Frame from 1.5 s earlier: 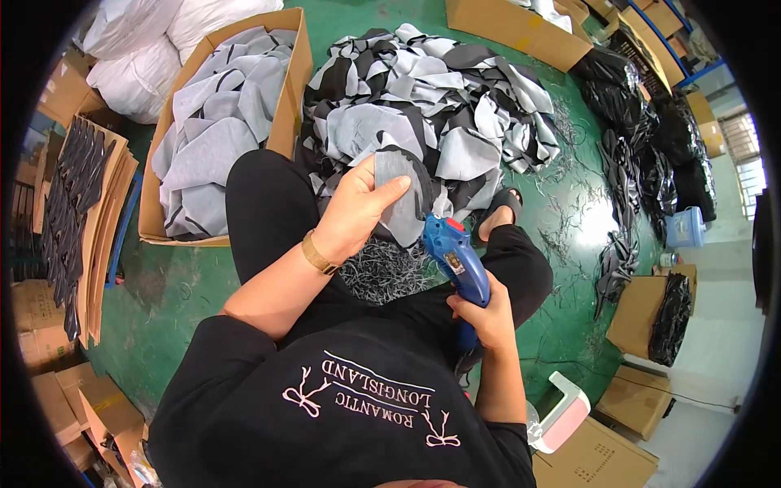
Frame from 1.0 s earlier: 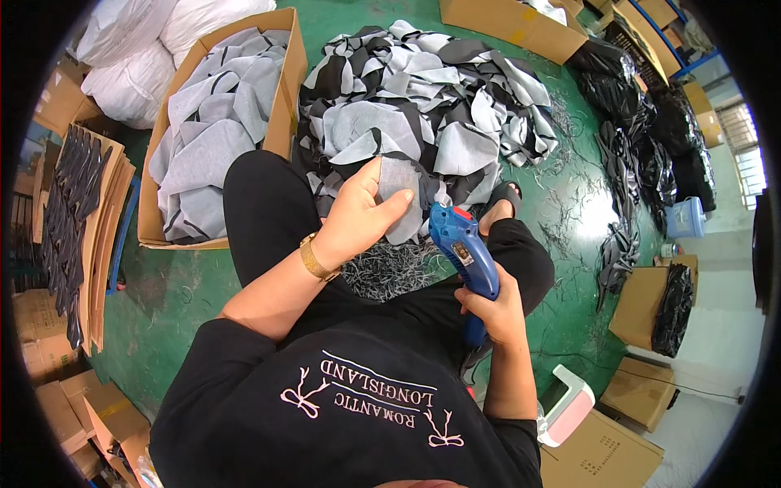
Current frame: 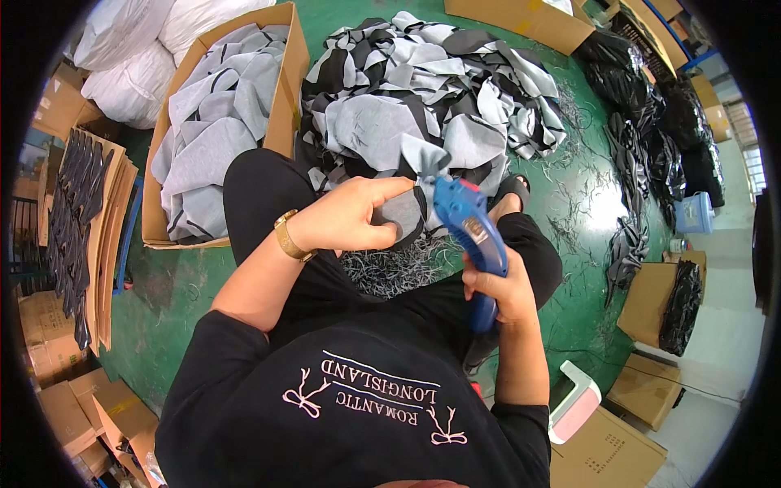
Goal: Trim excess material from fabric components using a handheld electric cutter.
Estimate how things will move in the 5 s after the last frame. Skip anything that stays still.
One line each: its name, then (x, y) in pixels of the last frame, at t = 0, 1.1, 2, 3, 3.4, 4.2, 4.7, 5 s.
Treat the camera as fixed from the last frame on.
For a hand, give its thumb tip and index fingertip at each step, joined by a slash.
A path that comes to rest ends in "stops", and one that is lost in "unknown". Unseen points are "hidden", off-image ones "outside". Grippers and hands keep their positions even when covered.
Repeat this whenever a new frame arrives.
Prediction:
blue electric fabric cutter: (476, 234) (469, 200) (467, 258) (478, 254) (485, 257) (509, 214) (467, 195) (457, 195)
gray fabric piece with black edging: (402, 212) (422, 214) (381, 166) (388, 175) (389, 174) (418, 202) stops
left hand: (389, 231)/(408, 205) (419, 164)/(428, 173) (415, 166)/(413, 188) (428, 190)/(430, 183) (422, 201)/(427, 185) (424, 219)/(433, 197) (433, 228)/(442, 208) (439, 219)/(444, 206)
right hand: (467, 279)/(465, 256) (453, 249)/(463, 223) (490, 286)/(493, 259) (463, 292)/(469, 274) (475, 298)/(478, 277) (486, 256)/(490, 236) (440, 240)/(464, 219) (433, 240)/(455, 218)

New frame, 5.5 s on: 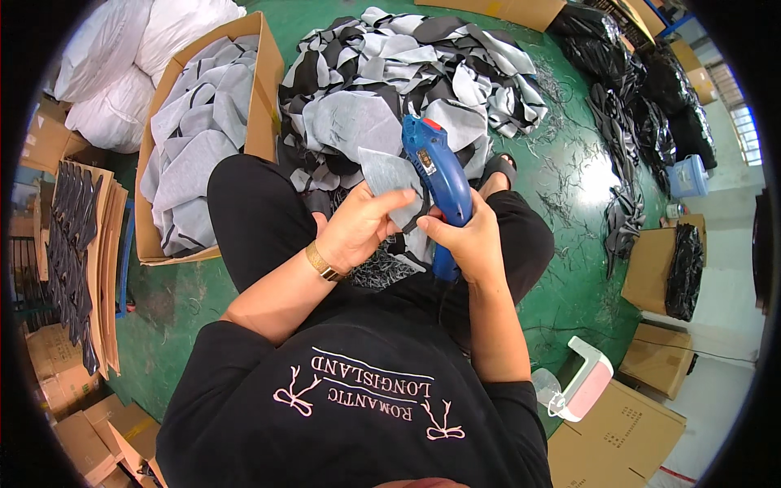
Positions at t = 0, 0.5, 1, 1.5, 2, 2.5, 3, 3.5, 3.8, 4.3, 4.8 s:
blue electric fabric cutter: (441, 174) (469, 227) (469, 243) (472, 243) (478, 211) (447, 171) (476, 232) (466, 237) (469, 239) (462, 237) (521, 169)
gray fabric piece with black edging: (395, 188) (387, 173) (386, 170) (387, 170) (396, 180) (411, 201) (403, 189) (396, 191) (392, 205) (386, 233) (179, 131)
left hand: (411, 192)/(419, 179) (397, 172)/(398, 158) (402, 174)/(400, 157) (405, 181)/(405, 163) (413, 204)/(413, 186) (410, 188)/(412, 187) (396, 178)/(400, 164) (398, 182)/(389, 183) (393, 196)/(369, 196) (381, 217)/(356, 208) (151, 159)/(152, 150)
right hand: (419, 223)/(438, 200) (460, 266)/(464, 242) (464, 285)/(470, 259) (468, 284)/(473, 256) (467, 253)/(470, 233) (433, 218)/(450, 195) (472, 272)/(476, 250) (466, 280)/(465, 257) (468, 280)/(466, 255) (464, 277)/(460, 255) (512, 200)/(502, 183)

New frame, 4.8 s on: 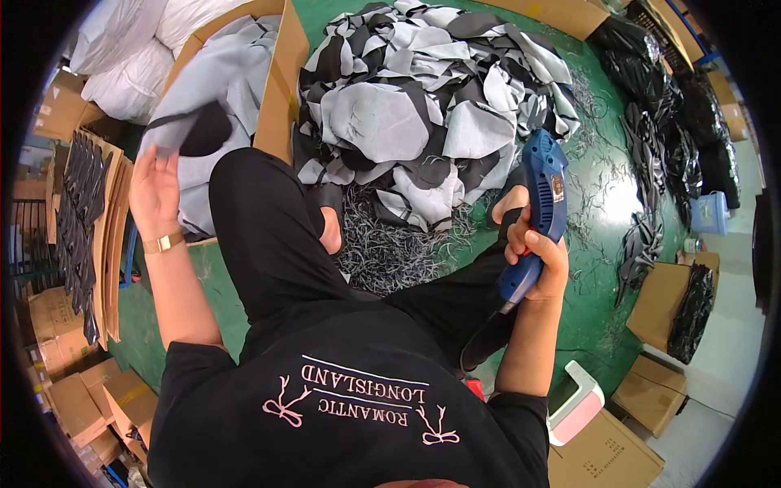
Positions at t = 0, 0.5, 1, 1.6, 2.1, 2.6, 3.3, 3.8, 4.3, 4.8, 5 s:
blue electric fabric cutter: (547, 201) (550, 201) (527, 193) (525, 194) (487, 202) (515, 213) (475, 268) (478, 269) (479, 270) (478, 196) (489, 213)
gray fabric piece with black edging: (193, 112) (209, 152) stops
gray fabric piece with black edging: (381, 122) (381, 122) (385, 136) (409, 171) (446, 194) (425, 204) (388, 177) (392, 180) (398, 201) (423, 219) (414, 214)
left hand: (156, 147)/(159, 137) (356, 132)/(353, 141) (348, 133)/(341, 142) (403, 156)/(400, 148) (459, 196)/(469, 185) (434, 190)/(442, 187) (421, 192)/(425, 185) (420, 210)/(421, 174) (412, 234)/(423, 205) (437, 237)/(448, 216) (426, 192)/(433, 182)
right hand: (532, 235)/(524, 212) (539, 233)/(527, 214) (520, 228)/(508, 211) (512, 224)/(507, 210) (459, 235)/(476, 212) (490, 253)/(500, 231) (460, 309)/(469, 287) (465, 310)/(472, 286) (465, 314)/(470, 290) (446, 244)/(470, 223) (466, 255)/(477, 232)

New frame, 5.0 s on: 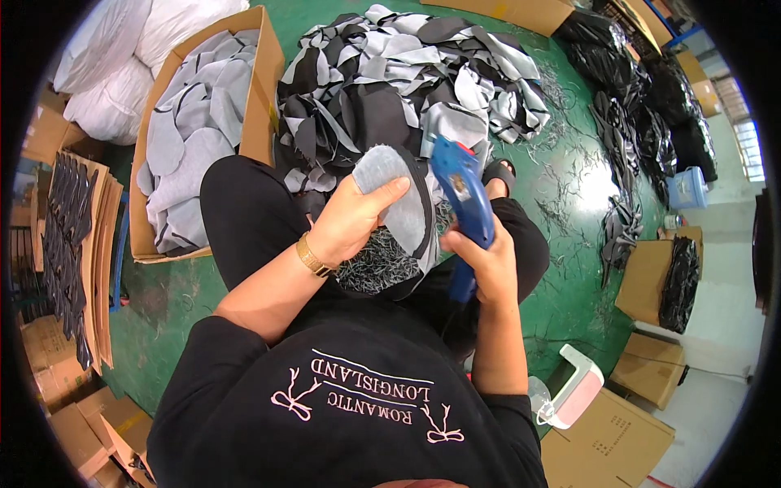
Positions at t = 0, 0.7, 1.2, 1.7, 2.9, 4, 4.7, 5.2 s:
blue electric fabric cutter: (466, 198) (466, 208) (470, 220) (460, 251) (458, 256) (465, 244) (458, 192) (457, 199)
gray fabric piece with black edging: (398, 200) (394, 207) (387, 200) (382, 211) (393, 210) (384, 200) (400, 221) (404, 206)
left hand: (405, 182)/(411, 173) (404, 192)/(409, 177) (397, 168)/(402, 157) (407, 171)/(417, 162) (413, 187)/(422, 156) (397, 192)/(390, 192) (412, 226)/(407, 221) (390, 155)/(415, 158)
right hand: (449, 238)/(457, 218) (447, 252)/(456, 227) (461, 262)/(454, 246) (457, 292)/(452, 274) (459, 301)/(449, 285) (462, 288)/(462, 262) (440, 236)/(452, 214) (446, 247)/(450, 217)

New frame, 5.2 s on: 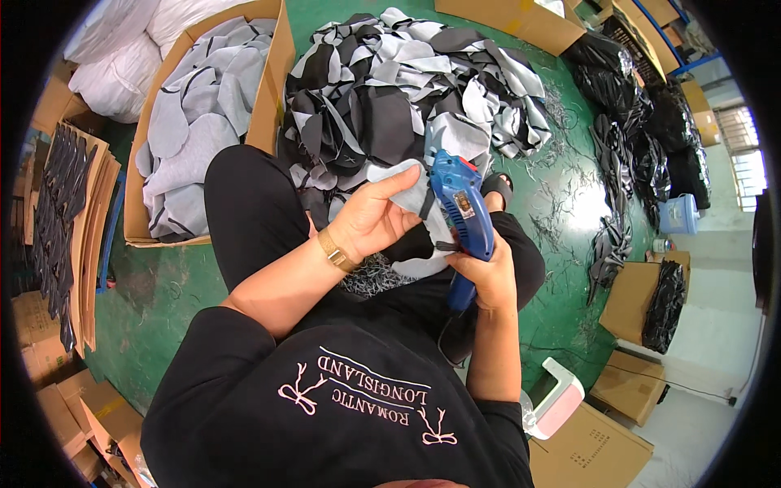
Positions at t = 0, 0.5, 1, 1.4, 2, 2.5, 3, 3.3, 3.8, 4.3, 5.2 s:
blue electric fabric cutter: (466, 211) (468, 255) (477, 256) (485, 240) (467, 198) (470, 278) (462, 266) (485, 200) (480, 227) (477, 261) (514, 216)
gray fabric piece with black edging: (415, 213) (395, 175) (392, 176) (401, 191) (410, 205) (410, 200) (413, 202) (422, 215) (409, 228) (400, 215) (358, 182)
left hand: (408, 162)/(430, 168) (419, 179)/(420, 164) (419, 196)/(423, 179) (421, 215)/(429, 199) (426, 191)/(436, 183) (417, 194)/(431, 178) (425, 207)/(437, 187) (435, 231)/(447, 207) (414, 194)/(423, 191) (416, 197)/(421, 193) (298, 139)/(305, 130)
right hand: (452, 257)/(457, 227) (458, 293)/(464, 273) (469, 299)/(470, 276) (474, 282)/(476, 258) (456, 245)/(460, 223) (469, 318)/(460, 303) (460, 311)/(450, 295) (464, 243)/(470, 224) (466, 268)/(468, 248) (471, 303)/(468, 277) (501, 257)/(491, 237)

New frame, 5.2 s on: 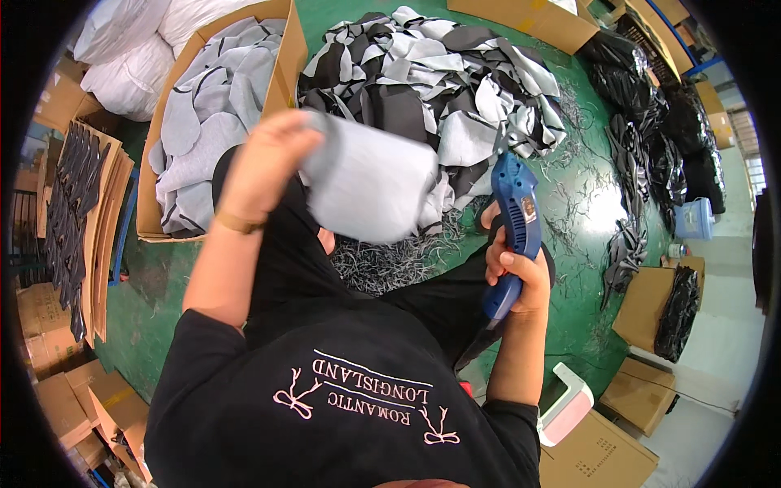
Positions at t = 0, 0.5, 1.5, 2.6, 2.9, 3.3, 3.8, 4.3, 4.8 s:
blue electric fabric cutter: (521, 213) (524, 186) (498, 185) (496, 195) (434, 193) (444, 196) (445, 196) (454, 215) (442, 249)
gray fabric piece with black edging: (366, 179) (191, 156) stops
gray fabric piece with black edging: hidden (430, 183) (420, 186) (369, 231) (366, 198) (387, 204) (383, 212) (329, 172) (340, 169)
left hand: (299, 137)/(306, 127) (300, 133)/(297, 119) (417, 191)/(412, 184) (362, 196)/(385, 183) (357, 163)/(386, 155) (421, 230)/(424, 208) (418, 224)/(425, 199) (366, 176)/(368, 160) (382, 183)/(383, 167)
right hand: (507, 257)/(498, 235) (514, 222)/(506, 205) (488, 218)/(485, 202) (486, 211)/(483, 202) (421, 230)/(430, 211) (422, 235)/(440, 218) (430, 244)/(443, 216) (441, 261)/(452, 239) (433, 294)/(442, 267)

